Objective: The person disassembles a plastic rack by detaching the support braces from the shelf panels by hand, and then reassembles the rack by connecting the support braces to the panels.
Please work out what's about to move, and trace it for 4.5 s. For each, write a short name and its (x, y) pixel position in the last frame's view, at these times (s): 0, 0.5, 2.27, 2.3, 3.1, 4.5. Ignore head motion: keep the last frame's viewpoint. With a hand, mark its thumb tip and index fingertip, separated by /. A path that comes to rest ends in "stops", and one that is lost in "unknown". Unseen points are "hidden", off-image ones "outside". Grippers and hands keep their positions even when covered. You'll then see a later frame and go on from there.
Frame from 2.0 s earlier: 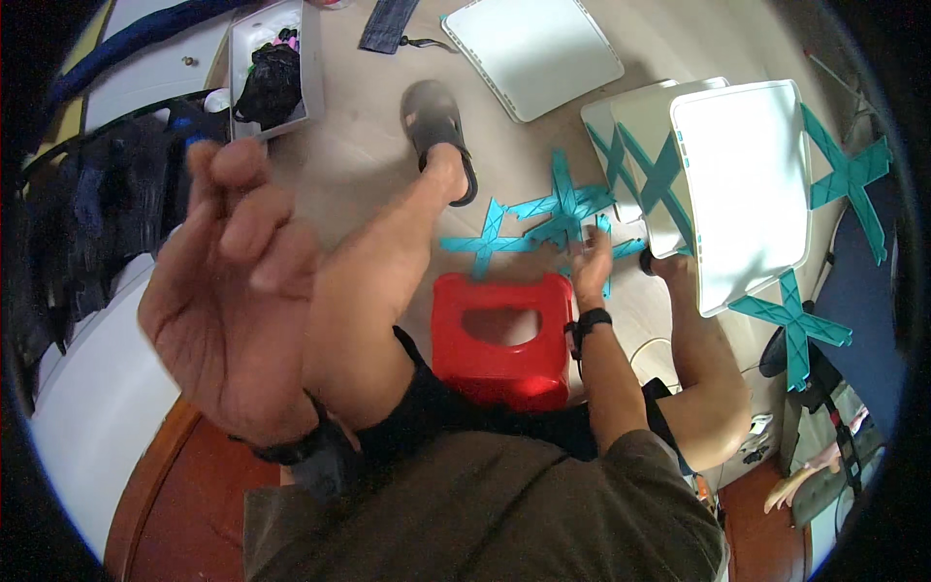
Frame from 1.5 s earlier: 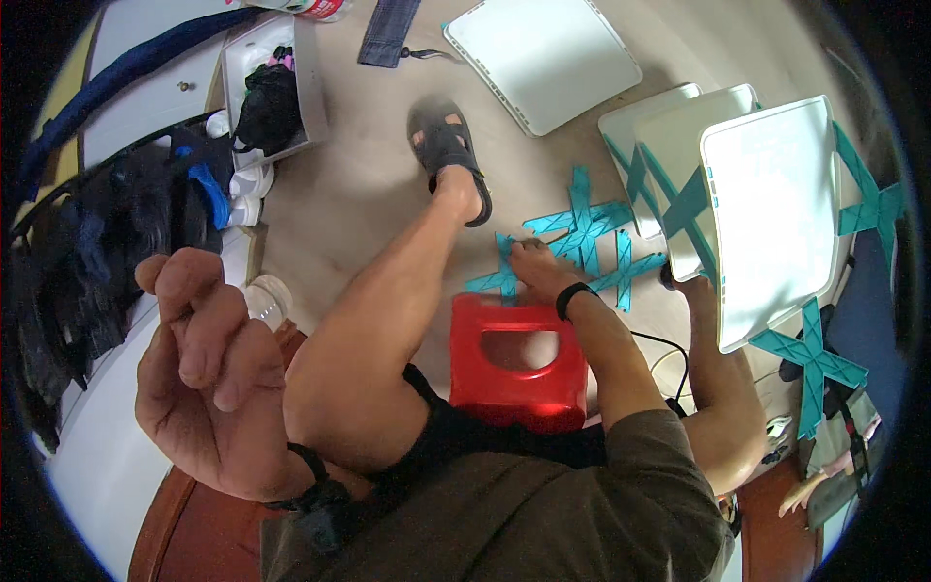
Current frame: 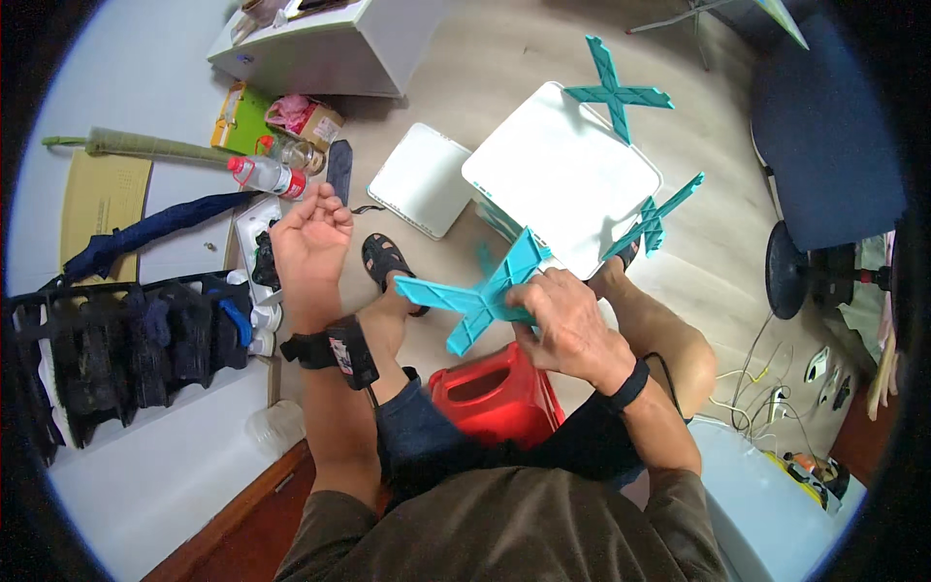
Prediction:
teal X-shaped plastic support brace: (487, 301) (572, 266) (482, 182) (486, 181) (482, 201) (526, 168)
left hand: (309, 188)/(317, 178) (449, 191)/(447, 176) (545, 222)/(542, 207) (551, 222)/(549, 207) (523, 241)/(550, 242) (542, 193)/(552, 187)
right hand: (528, 316)/(514, 300) (558, 274)/(561, 262) (544, 218)/(558, 169) (542, 216)/(561, 168) (542, 218)/(562, 211) (585, 225)/(595, 202)

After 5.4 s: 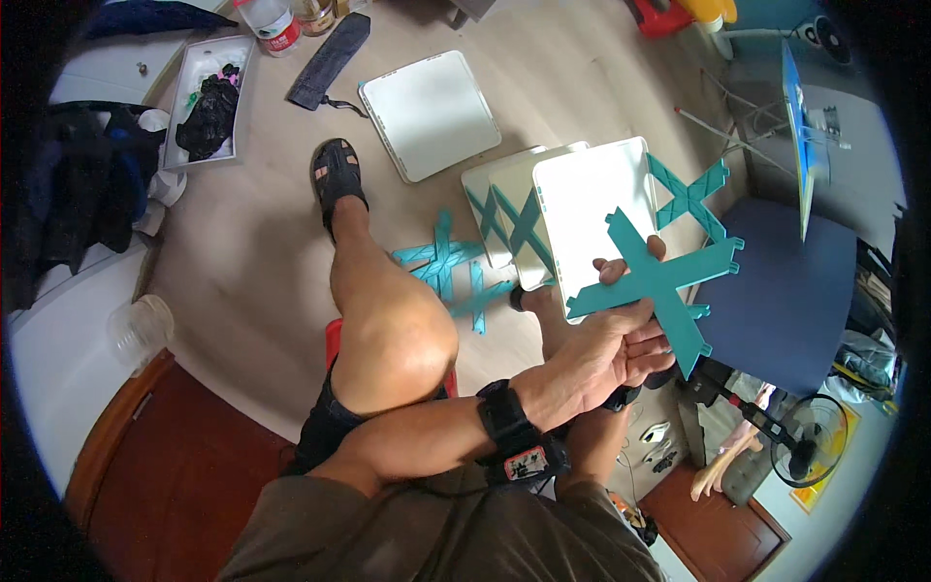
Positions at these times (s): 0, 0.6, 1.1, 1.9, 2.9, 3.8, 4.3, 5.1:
teal X-shaped plastic support brace: (655, 279) (677, 279) (644, 260) (606, 244) (604, 235) (589, 243) stops
left hand: (645, 290)/(660, 305) (637, 371)/(616, 400) (545, 284)/(542, 269) (542, 251)/(538, 231) (544, 208)/(529, 184) (542, 267)/(546, 267) (559, 281)/(555, 273) (554, 271)/(552, 258)
right hand: (674, 303)/(645, 238) (659, 275)/(659, 239) (601, 257)/(625, 218) (572, 255)/(584, 219) (569, 244)/(578, 215) (566, 257)/(573, 249) (572, 270)/(577, 274) (566, 266)/(569, 270)

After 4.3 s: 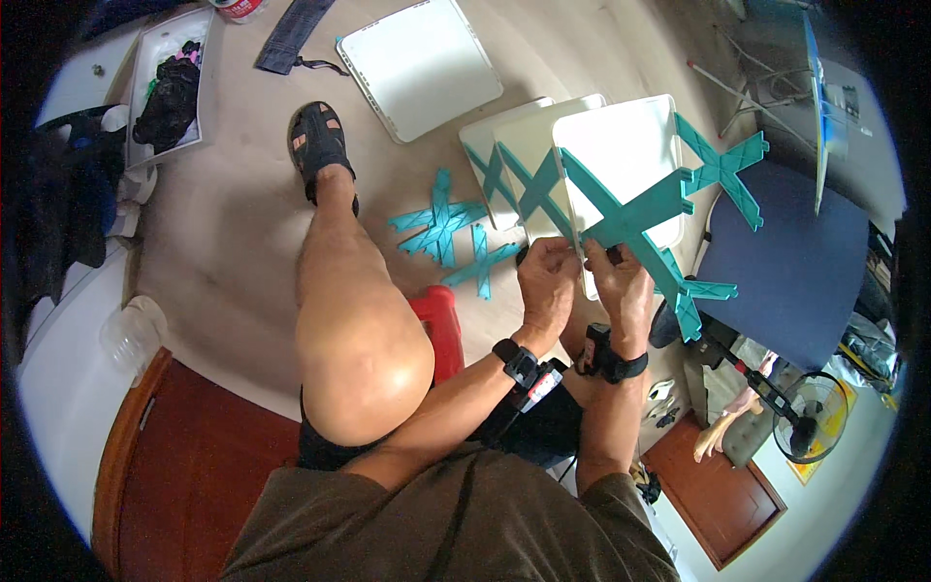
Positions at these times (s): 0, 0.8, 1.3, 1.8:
left hand: (575, 251)/(570, 242) (569, 240)/(566, 225) (574, 235)/(562, 211) (565, 230)/(556, 223)
right hand: (590, 241)/(594, 244) (584, 236)/(586, 240) (584, 268)/(585, 250) (574, 325)/(576, 303)

